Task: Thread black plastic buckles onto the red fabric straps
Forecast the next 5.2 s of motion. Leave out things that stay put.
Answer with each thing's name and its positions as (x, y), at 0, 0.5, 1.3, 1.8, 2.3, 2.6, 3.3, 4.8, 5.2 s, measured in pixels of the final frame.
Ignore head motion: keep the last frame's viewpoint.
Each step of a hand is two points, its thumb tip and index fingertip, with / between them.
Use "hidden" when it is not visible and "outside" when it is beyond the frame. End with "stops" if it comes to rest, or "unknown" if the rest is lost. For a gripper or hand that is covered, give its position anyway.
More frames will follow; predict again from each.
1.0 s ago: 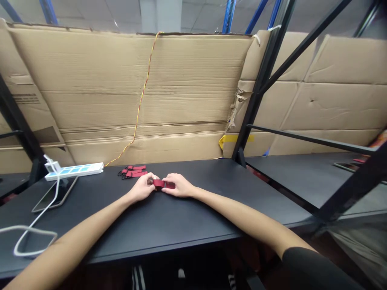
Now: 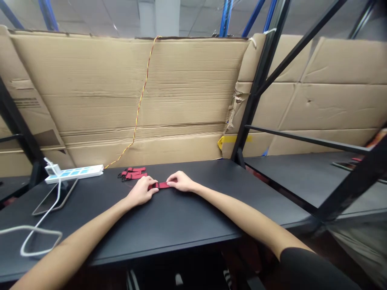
red fabric strap: (163, 185) (175, 181) (194, 171) (200, 171) stops
red fabric strap: (136, 176) (136, 176) (136, 176) (135, 176) (159, 179) (161, 182) (159, 179) (168, 186) (175, 183)
black plastic buckle pair: (155, 185) (157, 184) (174, 173) stops
black plastic buckle pair: (125, 179) (125, 179) (125, 179) (136, 180) (148, 182) (155, 183) (157, 185) (162, 188) (161, 188)
left hand: (158, 189)/(160, 185) (159, 187)/(161, 184) (176, 177)/(177, 175) (141, 182)/(145, 176) (146, 186)/(155, 182) (157, 186)/(162, 179) (155, 179)/(158, 178) (168, 192)/(166, 190) (167, 191)/(165, 192)
right hand: (169, 184)/(167, 185) (188, 177)/(188, 179) (194, 169)/(197, 168) (185, 167)/(187, 167) (164, 183)/(163, 179) (160, 188)/(158, 182) (162, 187)/(164, 185) (173, 187)/(173, 187) (184, 183)/(185, 183)

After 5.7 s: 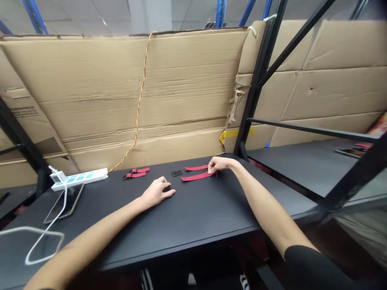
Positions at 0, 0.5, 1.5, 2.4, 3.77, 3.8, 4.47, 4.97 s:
red fabric strap: (138, 175) (138, 175) (161, 183) (153, 183) (181, 180) (184, 178) (204, 179) (204, 179)
black plastic buckle pair: (167, 188) (182, 175) hidden hidden hidden hidden (178, 181) (178, 181)
black plastic buckle pair: (126, 177) (126, 177) (152, 187) (155, 189) (155, 191) (154, 191) (179, 191) (179, 191)
left hand: (175, 191)/(172, 191) (186, 180)/(183, 176) (153, 192)/(159, 182) (150, 184)/(154, 174) (161, 195)/(162, 193) (161, 195)/(162, 193) (152, 172)/(155, 170) (142, 178)/(143, 178)
right hand: (210, 175)/(211, 175) (213, 172)/(214, 171) (166, 189)/(163, 179) (159, 193)/(157, 188) (200, 175)/(199, 176) (204, 173)/(202, 174) (211, 168)/(213, 168) (190, 169)/(193, 171)

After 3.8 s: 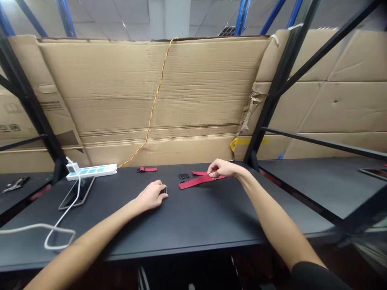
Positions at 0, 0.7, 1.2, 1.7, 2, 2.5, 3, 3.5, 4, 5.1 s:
red fabric strap: (197, 181) (219, 185) stops
red fabric strap: (149, 169) (149, 168) (153, 173) (163, 186) (169, 190) (169, 192) (170, 191) (188, 189) (219, 190) (222, 179)
black plastic buckle pair: (165, 191) (191, 193) stops
left hand: (168, 195)/(169, 193) (160, 172)/(163, 169) (150, 176)/(150, 176) (163, 191)/(164, 187) (167, 189)/(170, 190) (165, 188)/(165, 182) (170, 198)/(170, 193) (171, 198)/(167, 197) (197, 209)/(190, 200) unknown
right hand: (213, 179)/(211, 179) (220, 173)/(222, 174) (199, 173)/(201, 174) (174, 188)/(171, 185) (168, 197)/(164, 192) (170, 197)/(173, 198) (175, 193)/(174, 197) (209, 181)/(211, 183) (234, 189)/(238, 191) (205, 179)/(204, 170)

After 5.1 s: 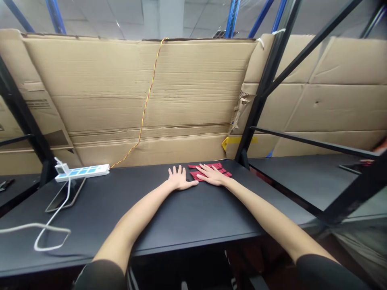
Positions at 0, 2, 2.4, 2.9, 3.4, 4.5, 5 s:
red fabric strap: (214, 177) hidden (190, 193) (156, 204) (168, 188) (173, 190) (170, 182)
black plastic buckle: hidden (193, 180) (193, 180) (195, 182) (175, 184) (175, 189) (173, 183)

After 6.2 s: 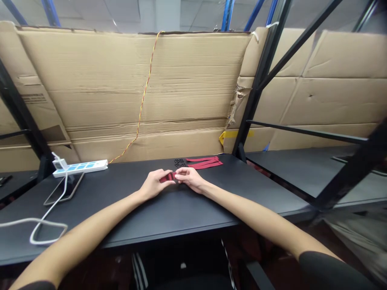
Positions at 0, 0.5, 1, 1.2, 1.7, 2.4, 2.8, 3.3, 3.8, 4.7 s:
red fabric strap: (168, 177) (179, 186) (172, 189) (172, 189) (175, 191) (173, 181) (172, 182) (172, 184) (171, 177) (171, 176)
black plastic buckle: (173, 176) (191, 180) (194, 179) (195, 178) (198, 177) hidden hidden hidden (187, 175) (187, 175)
black plastic buckle: hidden hidden (171, 177) (167, 180) (165, 181) (168, 178) (169, 180) (170, 182) (156, 175) (157, 174)
left hand: (174, 182)/(173, 173) (172, 184)/(174, 186) (170, 182)/(171, 179) (168, 183)/(170, 181) (166, 184)/(166, 181) (170, 184)/(168, 180) (172, 187)/(169, 182) (173, 184)/(166, 184) (162, 172)/(153, 174) (160, 171)/(157, 175)
right hand: (176, 178)/(176, 175) (194, 178)/(191, 177) (176, 182)/(173, 181) (173, 190)/(168, 188) (173, 193)/(174, 190) (174, 179)/(176, 183) (175, 180)/(176, 183) (172, 183)/(173, 186) (183, 182)/(183, 179) (185, 180)/(183, 179)

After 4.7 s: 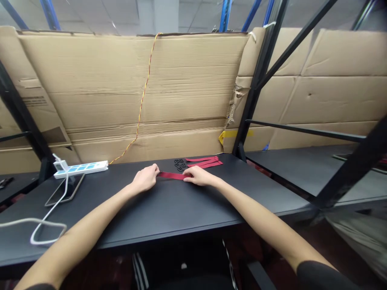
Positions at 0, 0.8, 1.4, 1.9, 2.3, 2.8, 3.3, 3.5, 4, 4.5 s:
black plastic buckle: (187, 175) hidden hidden (183, 175) (178, 176) (175, 174) (177, 177) stops
black plastic buckle: (157, 174) (163, 176) (167, 177) (165, 182) (168, 187) (162, 190) hidden hidden hidden hidden
left hand: (160, 172)/(157, 175) (166, 174)/(164, 178) (169, 175)/(168, 180) (157, 165)/(155, 168) (166, 171)/(163, 169) (170, 176)/(171, 180) (168, 181)/(169, 186) (169, 182)/(170, 187) (173, 180)/(170, 182) (174, 181)/(171, 183)
right hand: (185, 180)/(184, 179) (178, 183)/(177, 175) (169, 184)/(167, 175) (188, 184)/(185, 174) (180, 181)/(176, 175) (173, 184)/(171, 174) (171, 186)/(170, 179) stops

